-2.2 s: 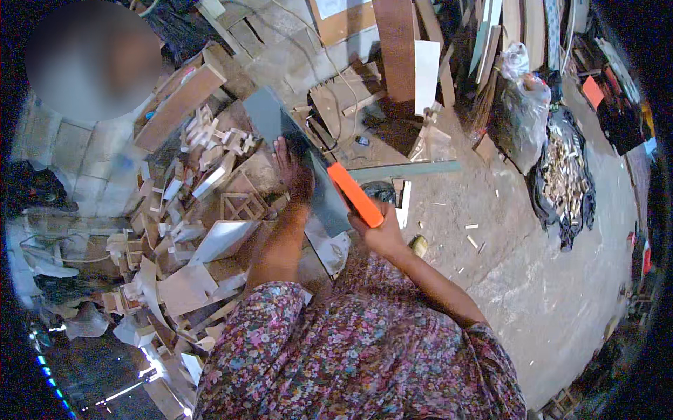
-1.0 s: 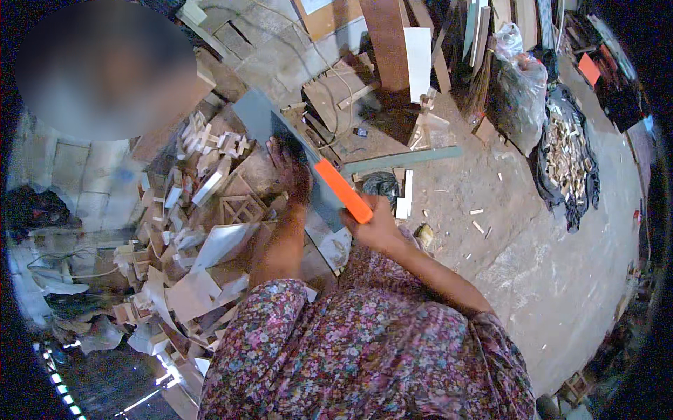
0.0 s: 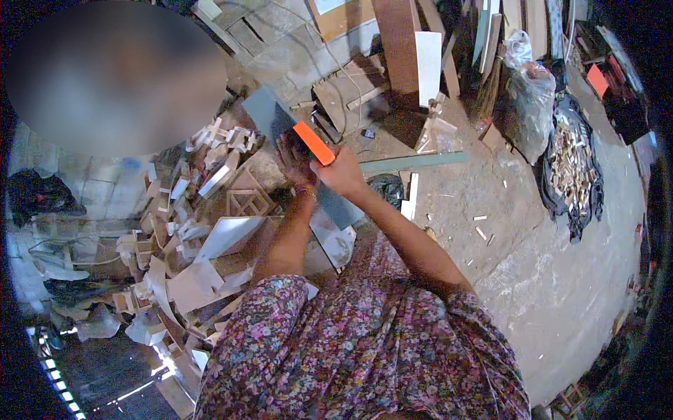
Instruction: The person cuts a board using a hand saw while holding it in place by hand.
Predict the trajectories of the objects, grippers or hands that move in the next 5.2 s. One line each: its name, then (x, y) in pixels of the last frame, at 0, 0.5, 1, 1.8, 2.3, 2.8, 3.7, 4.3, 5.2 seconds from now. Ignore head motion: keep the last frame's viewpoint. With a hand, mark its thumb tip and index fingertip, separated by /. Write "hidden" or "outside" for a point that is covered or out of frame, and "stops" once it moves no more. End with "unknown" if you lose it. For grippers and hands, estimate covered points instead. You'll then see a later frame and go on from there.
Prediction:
hand saw with orange handle: (299, 128) (307, 127) (310, 130) (298, 134) (297, 141) (292, 132) (310, 148) (323, 171) (290, 131)
grey-green rectangular board: (301, 157) (300, 151) (299, 148) (288, 147) stops
left hand: (309, 147)/(294, 135) (281, 139)/(268, 133) (311, 165)/(299, 150) (301, 163)/(289, 151) (309, 164)/(290, 152) stops
right hand: (315, 166)/(321, 163) (314, 161)/(321, 163) (325, 158)/(332, 163) (314, 171)/(319, 172) (320, 177)/(323, 173) (310, 166)/(319, 165) (331, 180)/(340, 186) (343, 220)/(351, 217) (310, 170)/(316, 158)

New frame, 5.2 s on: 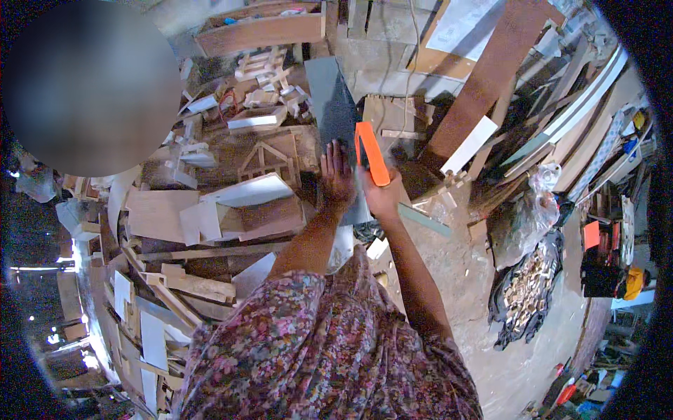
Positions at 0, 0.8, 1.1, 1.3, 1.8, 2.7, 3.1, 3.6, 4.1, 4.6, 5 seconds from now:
hand saw with orange handle: (361, 130) (370, 154) (374, 156) (368, 136) (371, 136) (376, 177) (366, 132) (368, 154) (376, 157) (376, 159) (379, 163)
grey-green rectangular board: (340, 141) (342, 141) (345, 142) (342, 140) (345, 142) (345, 145) (342, 144) (340, 140) (340, 146) (348, 148) (353, 145)
left hand: (347, 166)/(338, 146) (348, 168)/(344, 146) (350, 171)/(345, 152) (352, 166)/(344, 146) (353, 168)/(346, 146) (351, 173)/(346, 151) (351, 170)/(344, 151) (350, 176)/(346, 152) (348, 163)/(344, 141) (343, 141)/(342, 118) (350, 133)/(346, 109)
right hand: (355, 175)/(366, 168) (366, 204)/(372, 205) (372, 197)/(376, 200) (361, 175)/(366, 178) (365, 178)/(369, 179) (369, 233)/(373, 233) (360, 172)/(364, 174) (356, 207)/(364, 206) (367, 202)/(371, 201) (371, 204)/(375, 209) (370, 209)/(374, 211)

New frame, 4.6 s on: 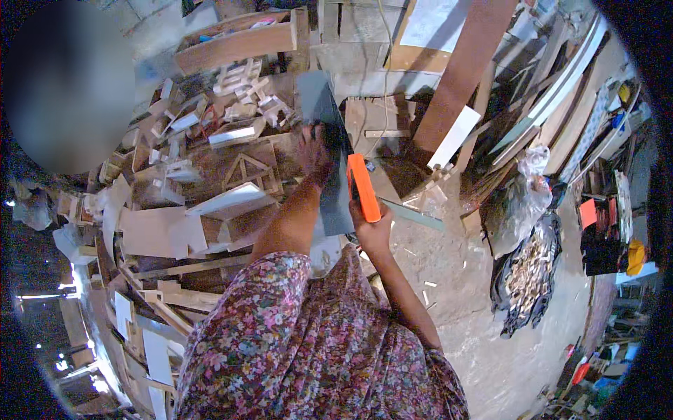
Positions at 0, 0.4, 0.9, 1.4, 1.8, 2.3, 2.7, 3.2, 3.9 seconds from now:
hand saw with orange handle: (353, 160) (357, 163) (365, 164) (361, 138) (379, 192) (367, 149) (347, 158) (340, 159) (332, 152)
grey-green rectangular board: (328, 152) (333, 149) (341, 145) (338, 147) (341, 149) (334, 149) (324, 147) (318, 144) (318, 141)
left hand: (323, 145)/(319, 123) (328, 137)/(323, 114) (336, 139)/(328, 114) (333, 138)/(327, 116) (337, 138)/(330, 113) (338, 142)/(325, 116) (321, 145)/(310, 121) (315, 149)/(303, 126) (326, 158)/(322, 136)
right hand: (352, 205)/(357, 209) (352, 209)/(357, 211) (361, 211)/(366, 213) (360, 181)/(364, 185) (374, 237)/(377, 238) (358, 192)/(361, 192) (335, 206)/(339, 204) (327, 211)/(331, 209) (323, 199)/(327, 197)

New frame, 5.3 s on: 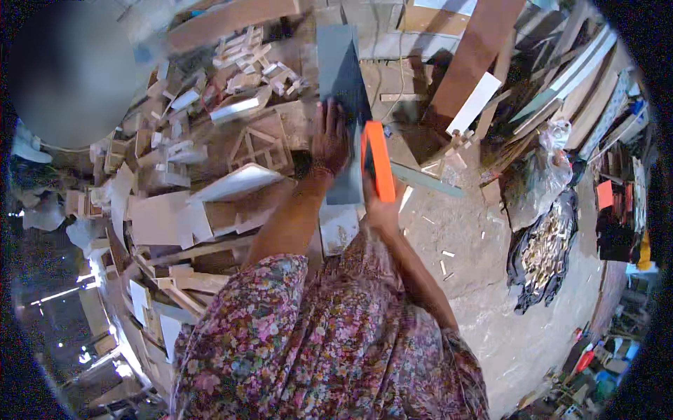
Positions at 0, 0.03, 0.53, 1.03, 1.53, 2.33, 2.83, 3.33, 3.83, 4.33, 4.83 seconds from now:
hand saw with orange handle: (370, 128) (368, 116) (380, 173) (364, 107) (374, 164) (365, 173) (372, 180) (364, 157) (362, 132) (356, 128) (360, 125)
grey-green rectangular board: (342, 113) (340, 114) (341, 112) (340, 112) (342, 115) (330, 126) (334, 120) (332, 118) stops
left hand: (343, 131)/(339, 107) (343, 130)/(338, 107) (338, 131)/(337, 107) (343, 133)/(337, 110) (341, 138)/(337, 114) (343, 169)/(334, 146) (346, 165)/(336, 140) (339, 161)/(335, 138) (346, 161)/(338, 135) stops
right hand: (363, 184)/(370, 179) (362, 174)/(370, 168) (380, 226)/(384, 226) (362, 152)/(369, 160) (366, 218)/(373, 221) (362, 224)/(369, 225) (368, 238)/(374, 234) (360, 213)/(367, 211) (353, 185)/(361, 183) (350, 173)/(358, 169) (355, 180)/(362, 178)

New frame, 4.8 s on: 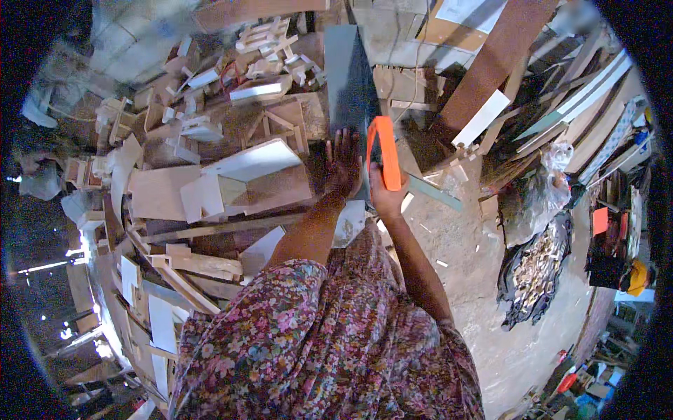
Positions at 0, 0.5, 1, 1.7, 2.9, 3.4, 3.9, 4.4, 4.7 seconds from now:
hand saw with orange handle: (377, 123) (380, 147) (381, 174) (375, 124) (373, 135) (384, 123) (388, 153) (384, 154) (378, 161)
left hand: (358, 156)/(354, 132) (357, 158)/(355, 136) (355, 158)/(352, 135) (356, 157)/(351, 138) (354, 155)/(349, 133) (355, 149)/(355, 129) (356, 152)/(354, 129) (356, 149)/(358, 132) (336, 104)/(329, 91)
right hand: (367, 175)/(373, 175) (375, 196)/(379, 198) (372, 220)/(378, 214) (369, 176)/(377, 173) (372, 188)/(378, 187) (377, 166)/(383, 167) (381, 202)/(385, 205) (382, 202)/(387, 200) (372, 209)/(377, 208)

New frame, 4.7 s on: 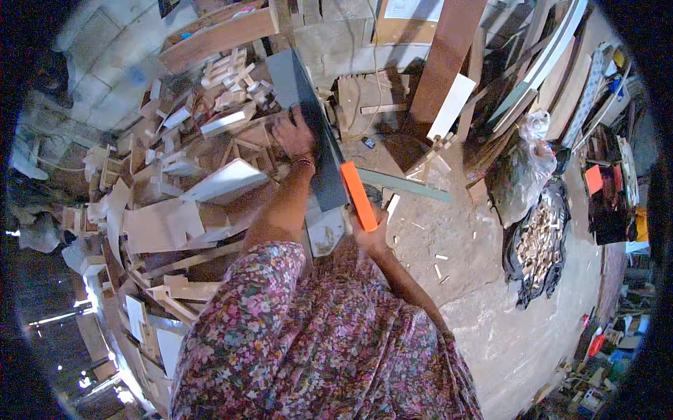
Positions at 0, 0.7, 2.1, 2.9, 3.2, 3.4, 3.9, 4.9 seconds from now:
hand saw with orange handle: (344, 165) (336, 161) (337, 142) (341, 143) (362, 128) (356, 123) (361, 146) (351, 131)
grey-green rectangular board: (310, 129) (307, 141) (306, 133) (312, 110) (321, 111) stops
left hand: (299, 121)/(290, 110) (289, 130)/(287, 113) (314, 108)/(298, 91) (322, 133)/(309, 116) (320, 124)/(310, 106) (323, 125)/(317, 105) (326, 136)/(322, 111) (325, 133)/(319, 112)
right hand: (347, 212)/(351, 210) (336, 217)/(340, 212) (332, 198)/(341, 194) (339, 193)/(343, 190) (362, 172)/(365, 179) (357, 164)/(359, 171) (360, 197)/(364, 194) (350, 182)/(357, 178)

